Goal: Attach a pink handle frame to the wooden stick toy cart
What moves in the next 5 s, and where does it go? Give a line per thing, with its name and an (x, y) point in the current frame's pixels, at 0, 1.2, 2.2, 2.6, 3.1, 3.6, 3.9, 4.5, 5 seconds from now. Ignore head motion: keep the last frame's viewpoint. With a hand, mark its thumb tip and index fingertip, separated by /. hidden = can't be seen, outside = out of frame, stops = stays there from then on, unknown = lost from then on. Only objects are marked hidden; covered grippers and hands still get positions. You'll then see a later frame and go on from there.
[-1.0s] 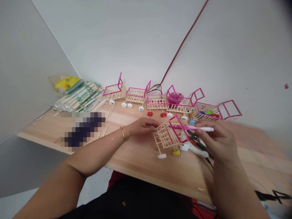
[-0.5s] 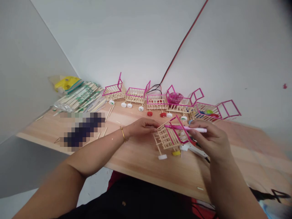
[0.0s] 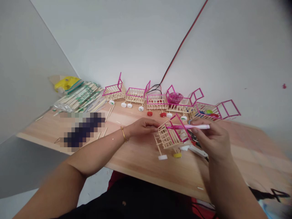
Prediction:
wooden stick toy cart with yellow wheel: (169, 137) (165, 134) (167, 131) (163, 141) (162, 142) (164, 146) (164, 146) (162, 144) (163, 144)
pink and white paint pen: (188, 127) (189, 126) (197, 122) (199, 123) (187, 127) (180, 128) (181, 128) (185, 127) (184, 127)
left hand: (160, 131)/(163, 130) (157, 126)/(160, 124) (158, 140)/(163, 119) (149, 130)/(161, 124) (148, 126)/(160, 126) (150, 129)/(162, 129) (150, 129)/(161, 128) stops
right hand: (190, 128)/(191, 126) (194, 125)/(193, 125) (203, 120)/(200, 121) (208, 123)/(203, 122) (194, 130)/(189, 127) (186, 132)/(182, 128) (186, 132)/(183, 127) (191, 130)/(187, 127) (189, 129)/(187, 127)

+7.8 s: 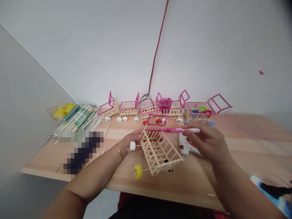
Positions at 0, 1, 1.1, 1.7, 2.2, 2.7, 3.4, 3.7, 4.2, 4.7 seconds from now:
pink and white paint pen: (180, 130) (178, 131) (175, 133) (170, 135) (170, 135) (171, 136) (175, 134) (173, 134) (175, 133) (177, 132)
right hand: (184, 131)/(181, 129) (183, 132)/(180, 131) (181, 135)/(178, 132) (177, 137)/(173, 135) (177, 138)/(173, 135) (177, 137)/(173, 135) (180, 135)/(177, 132) (180, 136)/(176, 133) (180, 134)/(177, 132) (181, 133)/(178, 131)

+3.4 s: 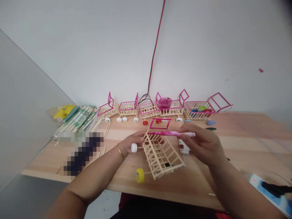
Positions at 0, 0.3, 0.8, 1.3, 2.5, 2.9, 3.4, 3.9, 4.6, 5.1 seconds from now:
wooden stick toy cart with yellow wheel: (161, 154) (161, 154) (160, 154) (160, 153) (160, 153) (160, 153) (161, 151) (164, 145) (164, 141) (164, 140)
pink and white paint pen: (175, 134) (172, 134) (174, 133) (176, 132) (174, 134) (176, 132) (179, 131) (195, 124) (183, 126) (182, 133)
left hand: (144, 140)/(157, 137) (144, 140)/(157, 136) (143, 140)/(157, 137) (143, 140)/(157, 136) (143, 140)/(157, 136) (143, 140)/(156, 136) (146, 140)/(157, 133) (155, 148)/(158, 128) (158, 151)/(157, 125) (156, 147)/(155, 124)
right hand: (180, 135)/(176, 132) (179, 136)/(176, 133) (180, 134)/(177, 132) (180, 133)/(177, 131) (179, 136)/(175, 133) (182, 132)/(179, 132) (184, 130)/(182, 131) (197, 121)/(197, 123) (184, 127)/(183, 125) (183, 130)/(183, 131)

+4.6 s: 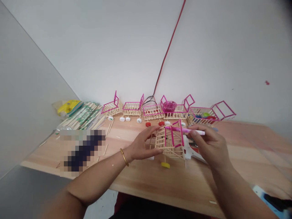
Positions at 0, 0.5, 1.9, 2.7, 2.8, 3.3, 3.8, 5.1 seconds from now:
wooden stick toy cart with yellow wheel: (169, 144) (168, 143) (162, 135) (161, 135) (161, 135) (165, 143) stops
pink and white paint pen: (188, 131) (187, 138) (187, 129) (181, 135) stops
left hand: (162, 154)/(162, 127) (160, 149)/(160, 126) (150, 131)/(152, 127) (154, 131)/(156, 126) (154, 131)/(156, 126) (156, 133)/(157, 131) (156, 138)/(156, 127) (159, 141)/(160, 132)
right hand: (189, 131)/(188, 129) (189, 135)/(188, 135) (193, 126)/(190, 128) (186, 134)/(184, 133) stops

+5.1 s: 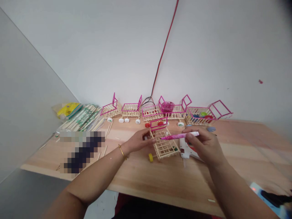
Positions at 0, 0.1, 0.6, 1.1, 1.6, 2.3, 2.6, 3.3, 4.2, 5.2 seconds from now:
wooden stick toy cart with yellow wheel: (163, 142) (163, 142) (161, 140) (161, 140) (161, 140) (157, 138) (157, 137) (158, 137) (158, 130) (158, 131)
pink and white paint pen: (180, 136) (180, 136) (179, 136) (178, 136) (178, 136) (179, 135) (180, 132) (180, 129) (175, 136) (170, 140)
right hand: (184, 134)/(182, 133) (184, 134)/(182, 133) (183, 134)/(182, 134) (183, 134)/(181, 134) (182, 134)/(180, 133) (184, 133)/(182, 133) (184, 130)/(182, 130) (186, 128)/(183, 128) (179, 135)/(177, 134) (175, 139)/(173, 139)

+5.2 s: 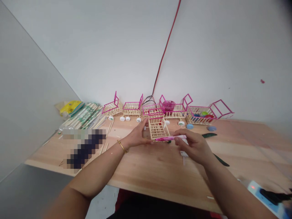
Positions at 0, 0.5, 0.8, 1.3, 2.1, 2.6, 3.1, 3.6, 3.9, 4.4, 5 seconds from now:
wooden stick toy cart with yellow wheel: (158, 129) (158, 129) (158, 129) (158, 129) (160, 130) (160, 130) (160, 130) (160, 130) (157, 127) (158, 127) (163, 136)
pink and white paint pen: (170, 138) (170, 138) (170, 139) (169, 139) (170, 139) (171, 139) (173, 138) (177, 137) (173, 142) (168, 145) (197, 128)
left hand: (154, 145)/(151, 116) (154, 145)/(151, 116) (154, 145)/(151, 116) (154, 145)/(151, 116) (155, 146)/(151, 116) (156, 146)/(151, 116) (157, 147)/(151, 116) (157, 147)/(150, 115) (155, 142)/(148, 114) (154, 141)/(150, 115) (157, 150)/(157, 120)
right hand: (175, 137)/(173, 137) (175, 137)/(173, 137) (175, 137)/(173, 137) (175, 137)/(172, 137) (175, 137)/(173, 137) (177, 136)/(174, 137) (178, 136)/(176, 137) (181, 135)/(179, 136) (178, 139)/(176, 141) (173, 143)/(170, 144) (206, 124)/(202, 129)

